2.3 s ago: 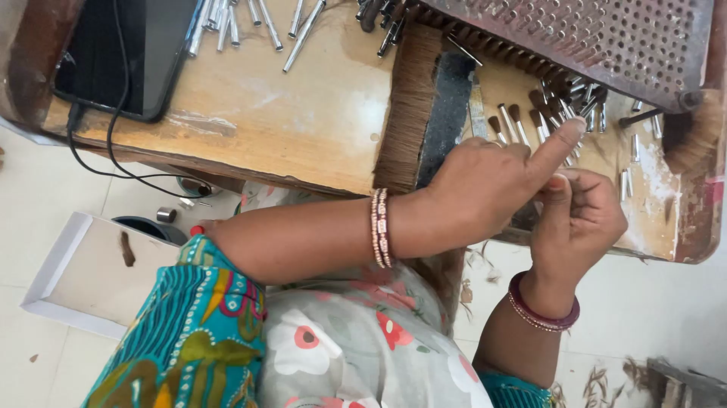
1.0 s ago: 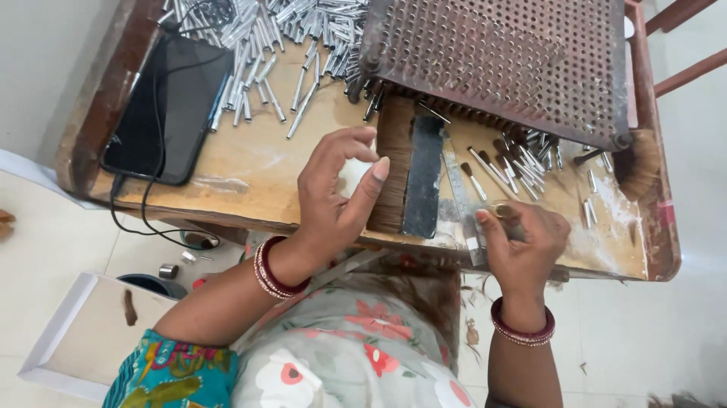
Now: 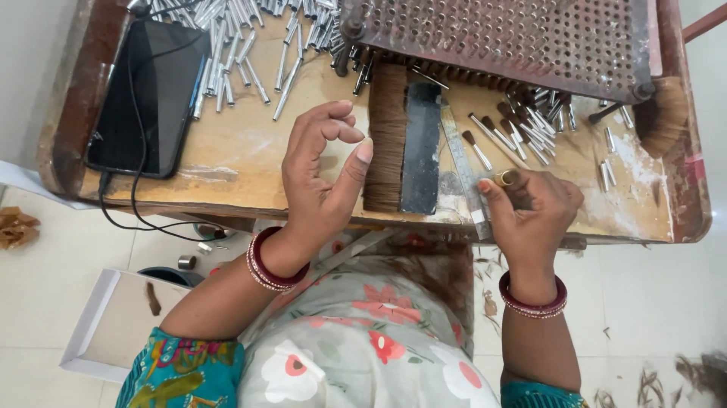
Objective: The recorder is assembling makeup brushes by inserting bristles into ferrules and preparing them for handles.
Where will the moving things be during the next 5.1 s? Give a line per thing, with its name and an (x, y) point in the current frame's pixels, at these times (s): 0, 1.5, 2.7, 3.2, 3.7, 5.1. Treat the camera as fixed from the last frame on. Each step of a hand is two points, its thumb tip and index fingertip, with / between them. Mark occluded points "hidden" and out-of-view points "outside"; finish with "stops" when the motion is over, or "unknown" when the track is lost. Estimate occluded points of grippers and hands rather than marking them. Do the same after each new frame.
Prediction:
small brass shaping cup: (511, 179) (472, 192) stops
silver metal ferrule: hidden hidden (445, 202) (455, 239) (450, 243) (475, 245)
tuft of brown bristles: hidden (494, 228) (485, 216) (478, 241) hidden hidden
left hand: (367, 144)/(354, 138) (472, 224)/(464, 225) (424, 214)/(426, 199) (438, 245)/(444, 230) (436, 249)/(447, 229) (432, 252)/(438, 239)
right hand: (479, 186)/(504, 187) (515, 247)/(509, 211) (505, 231)/(508, 216) (493, 246)/(489, 237) (458, 246)/(475, 239) (478, 244)/(492, 231)

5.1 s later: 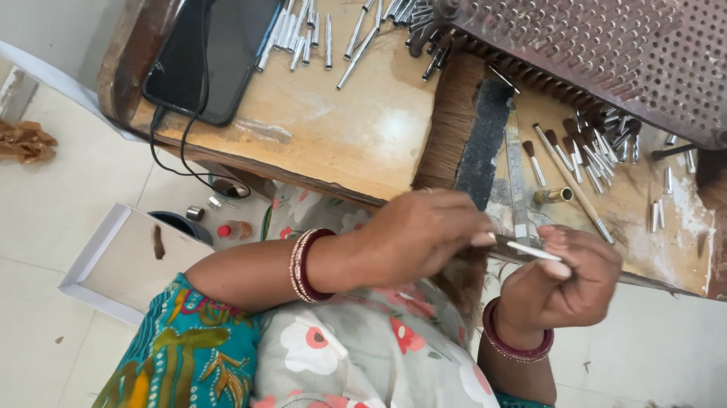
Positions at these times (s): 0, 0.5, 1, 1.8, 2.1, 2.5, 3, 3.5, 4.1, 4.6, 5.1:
wooden stick with metal ends: (573, 184) (575, 172) (542, 239) (587, 209) (583, 178) stops
silver metal ferrule: (532, 250) (493, 193) (469, 158) (478, 179) (508, 246) (503, 258) (494, 258) (513, 254) (535, 268) (541, 266) (519, 249)
tuft of brown bristles: hidden hidden (480, 177) (468, 165) (508, 233) (500, 237) (491, 242) (521, 238) (534, 250) (540, 245) (528, 239)
left hand: (484, 248)/(493, 236) (494, 213)/(500, 202) (463, 167)/(471, 161) (473, 188)/(474, 195) (506, 255)/(510, 245) (500, 238)/(498, 237) (492, 226)/(482, 236) (509, 264)/(504, 257) (477, 282)/(471, 275) (491, 275)/(488, 269) (506, 256)/(500, 245)
right hand: (539, 250)/(551, 239) (558, 219)/(561, 202) (558, 266)/(578, 261) (585, 241)/(596, 235) (490, 270)/(513, 242) (497, 269)/(509, 252) (487, 272)/(501, 259) (494, 277)/(507, 274) (541, 275)/(542, 270) (537, 270)/(544, 274) (515, 247)/(525, 245)

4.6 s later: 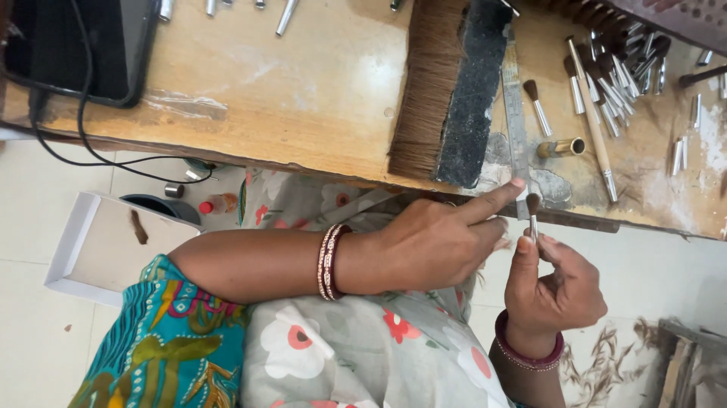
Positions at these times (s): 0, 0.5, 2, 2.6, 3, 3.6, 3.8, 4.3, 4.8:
small brass shaping cup: (561, 147) (561, 147) (561, 147) (561, 147) (561, 147) (575, 100) (627, 117) (563, 149) (563, 149)
silver metal ferrule: (534, 228) (507, 215) hidden hidden hidden hidden hidden hidden hidden
tuft of brown bristles: (533, 204) (517, 203) hidden hidden hidden hidden hidden hidden hidden
tuft of brown bristles: hidden hidden hidden hidden hidden (437, 87) (434, 93) (517, 161) (550, 204)
left hand: (476, 244)/(473, 237) (487, 232)/(480, 218) (417, 157)/(411, 142) (477, 193)/(452, 188) (474, 209)/(464, 203) (418, 72)/(411, 92) (411, 82)/(404, 103) (492, 148)/(477, 161) (535, 185)/(508, 188)
right hand: (530, 233)/(537, 238) (503, 213)/(514, 210) (439, 144)/(461, 143) (489, 181)/(523, 193) (490, 210)/(503, 197) (559, 114)/(589, 93) (600, 135)/(639, 100) (534, 170)/(595, 136) (577, 209)/(575, 193)

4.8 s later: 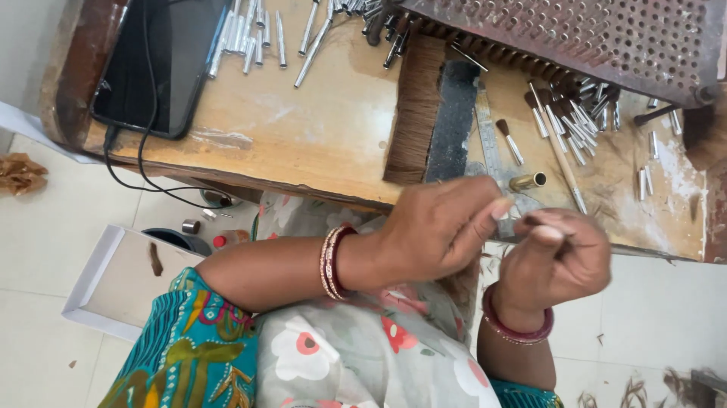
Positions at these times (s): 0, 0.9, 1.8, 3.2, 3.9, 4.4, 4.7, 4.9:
small brass shaping cup: (527, 181) hidden (537, 185) (496, 184) stops
tuft of brown bristles: (525, 228) hidden hidden (555, 211) (574, 222) (587, 229) (584, 225) (577, 223)
left hand: (503, 209)/(484, 213) (530, 207)/(568, 118) (401, 124)/(386, 120) (501, 204)/(500, 174) (519, 227)/(504, 229) outside outside unknown
right hand: (545, 230)/(547, 218) (498, 219)/(557, 169) (511, 181)/(535, 185) (591, 223)/(569, 226) (528, 231)/(538, 222) (595, 241)/(603, 228) (593, 237)/(600, 228) (586, 233)/(592, 227)

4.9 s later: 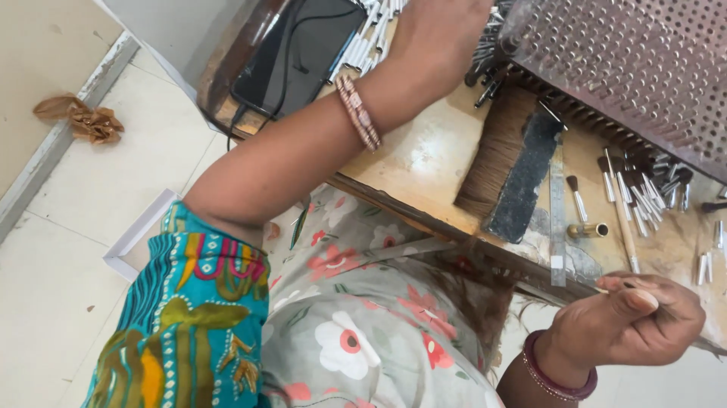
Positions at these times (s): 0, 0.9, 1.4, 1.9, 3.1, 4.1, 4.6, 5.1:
wooden stick with metal ends: (622, 218) (622, 218) (622, 218) (622, 218) (626, 210) (603, 251) (591, 229) (591, 229)
tuft of brown bristles: (628, 286) (567, 285) hidden hidden hidden (494, 188) hidden hidden
silver metal ferrule: hidden (547, 273) (534, 280) (524, 269) (499, 196) (502, 206) (526, 286) (531, 288)
right hand: (640, 297)/(640, 293) (588, 297)/(576, 284) (550, 288)/(566, 284) (552, 295)/(575, 275) (616, 246)/(628, 250) (600, 286)/(613, 284) (520, 298)/(528, 281) (522, 304)/(525, 286)

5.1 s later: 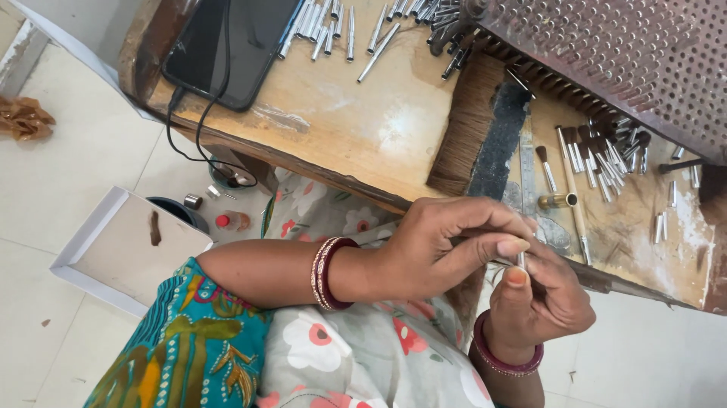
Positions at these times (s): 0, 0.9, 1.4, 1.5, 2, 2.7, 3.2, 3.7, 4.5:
tuft of brown bristles: hidden (512, 238) (523, 235) (521, 238) (524, 239) (528, 240) (527, 236) (513, 235) (506, 239)
left hand: (510, 238)/(514, 236) (472, 153)/(480, 162) (513, 257)/(510, 250) (513, 259)/(509, 251) (515, 243)/(515, 239) (482, 199)/(503, 194) (508, 250)/(515, 241) (498, 248)/(505, 237) (491, 238)/(491, 237)
right hand: (513, 276)/(514, 257) (504, 273)/(509, 256) (488, 274)/(501, 260) (501, 276)/(512, 251) (506, 264)/(516, 244) (524, 276)/(513, 259) (521, 267)/(511, 257) (507, 262)/(505, 258) (507, 270)/(505, 259)

